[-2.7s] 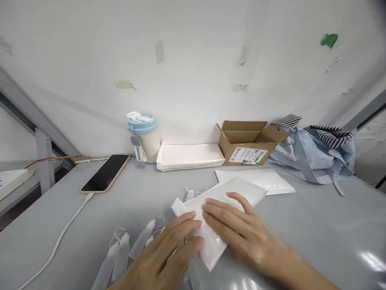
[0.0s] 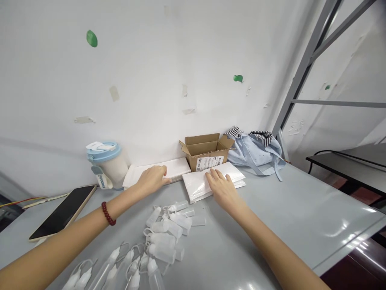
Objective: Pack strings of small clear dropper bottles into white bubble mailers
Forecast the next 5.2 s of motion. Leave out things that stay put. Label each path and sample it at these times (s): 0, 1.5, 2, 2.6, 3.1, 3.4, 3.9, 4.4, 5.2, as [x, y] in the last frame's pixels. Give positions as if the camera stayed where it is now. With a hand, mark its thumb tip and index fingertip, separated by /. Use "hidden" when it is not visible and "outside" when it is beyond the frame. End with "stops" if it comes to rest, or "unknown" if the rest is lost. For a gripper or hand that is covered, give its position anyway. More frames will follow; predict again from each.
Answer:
white bubble mailer: [159, 170] [159, 170] [159, 170] [159, 170] [159, 170] [157, 171] [154, 180] [162, 185] [165, 217]
left hand: [169, 177]/[167, 173] [196, 173]/[197, 174] unknown
right hand: [219, 184]/[208, 176] [218, 178]/[207, 167] [223, 180]/[225, 173] [222, 183]/[223, 174] [228, 192]/[212, 168] [221, 194]/[203, 171] [197, 188]/[183, 176] [200, 189]/[185, 175] [182, 230]/[168, 195]

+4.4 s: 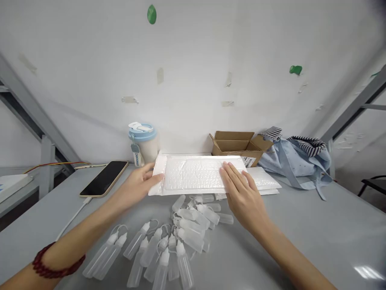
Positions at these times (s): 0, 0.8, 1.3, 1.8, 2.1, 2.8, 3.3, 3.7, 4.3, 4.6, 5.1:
white bubble mailer: [199, 174] [200, 206] [210, 204] [214, 203] [213, 199] [209, 200] [209, 207] [208, 207] [208, 208] [208, 204] [210, 195]
clear dropper bottle: hidden hidden hidden [159, 238] [160, 239] [150, 194] [164, 197] [155, 192] [173, 209] hidden hidden
pair of clear dropper bottles: [104, 258] [104, 258] [112, 254] [153, 209] stops
left hand: [166, 174]/[164, 163] [177, 198]/[187, 195] [120, 247]/[124, 226] [162, 201]/[159, 204] [162, 241]/[160, 231] [144, 190]/[135, 189] [156, 198]/[152, 195] [155, 191]/[149, 188] [167, 209]/[171, 208] [175, 221]/[181, 204] [186, 264]/[183, 243]
right hand: [233, 187]/[218, 169] [213, 223]/[204, 185] [218, 211]/[205, 188] [219, 211]/[206, 188] [219, 209]/[208, 186] [218, 219]/[204, 191] [216, 226]/[199, 196] [216, 227]/[199, 198] [213, 223]/[199, 197] [213, 220]/[200, 194] [218, 209]/[213, 183]

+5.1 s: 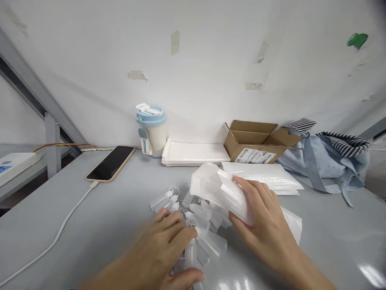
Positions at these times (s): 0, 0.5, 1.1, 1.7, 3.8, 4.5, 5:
white bubble mailer: [242, 201] [240, 205] [237, 211] [237, 211] [248, 198] [243, 198] [238, 224]
clear dropper bottle: [191, 254] [188, 255] [162, 190] [172, 194] hidden hidden hidden
clear dropper bottle: hidden hidden [177, 267] [177, 267] [177, 267] [175, 276] [186, 215]
left hand: [199, 267]/[196, 243] [196, 272]/[197, 243] [149, 186]/[151, 178] [158, 197]/[165, 190] unknown
right hand: [236, 209]/[232, 181] [234, 213]/[228, 185] [229, 220]/[220, 192] [231, 219]/[221, 191] [238, 204]/[235, 178] [236, 207]/[233, 179] [227, 229]/[215, 199]

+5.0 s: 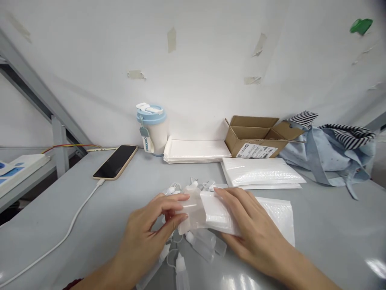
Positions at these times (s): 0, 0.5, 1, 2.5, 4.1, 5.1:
white bubble mailer: [238, 215] [238, 217] [246, 223] [242, 224] [225, 231] [248, 228]
left hand: [181, 210]/[183, 211] [180, 208]/[188, 207] [193, 240]/[209, 223] [197, 234]/[215, 247] unknown
right hand: [228, 220]/[215, 192] [227, 220]/[212, 195] [225, 223]/[213, 193] [221, 234]/[204, 204] [216, 243]/[196, 217] [221, 255]/[207, 240]

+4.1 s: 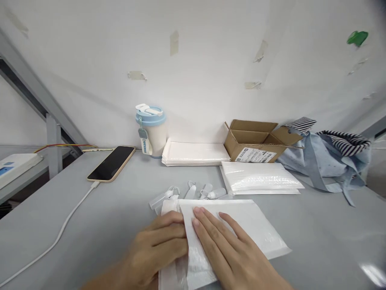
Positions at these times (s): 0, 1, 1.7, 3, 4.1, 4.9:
white bubble mailer: [224, 240] [247, 236] [287, 172] [262, 172] stops
white bubble mailer: [196, 151] [196, 151] [196, 151] [201, 152] [207, 179] [254, 250]
right hand: [215, 253]/[195, 224] [220, 267]/[206, 250] [252, 186]/[248, 171] [268, 183]/[252, 169] [247, 191]/[229, 171] [208, 271]/[205, 209]

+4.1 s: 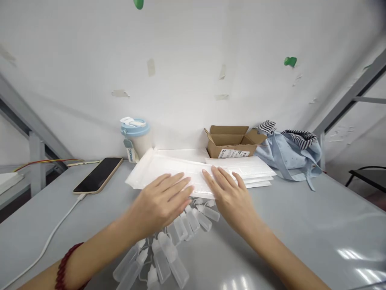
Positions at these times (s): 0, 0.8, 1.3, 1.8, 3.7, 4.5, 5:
white bubble mailer: [178, 176] [203, 218] [200, 208] [200, 205] [201, 208] [200, 213] [200, 201]
clear dropper bottle: [131, 272] [131, 272] [131, 272] [129, 267] [183, 211] hidden hidden
clear dropper bottle: [127, 262] [127, 262] [127, 262] hidden [126, 240] [171, 224] [187, 197]
left hand: [181, 192]/[189, 184] [174, 222]/[185, 203] [150, 229]/[138, 236] [140, 250]/[140, 243] [140, 225]/[138, 228] [171, 217]/[173, 229] unknown
right hand: [221, 185]/[205, 170] [187, 256]/[181, 202] [207, 222]/[189, 196] [205, 218]/[192, 192] [203, 221]/[190, 194] [199, 226]/[186, 200] [205, 213]/[195, 187]

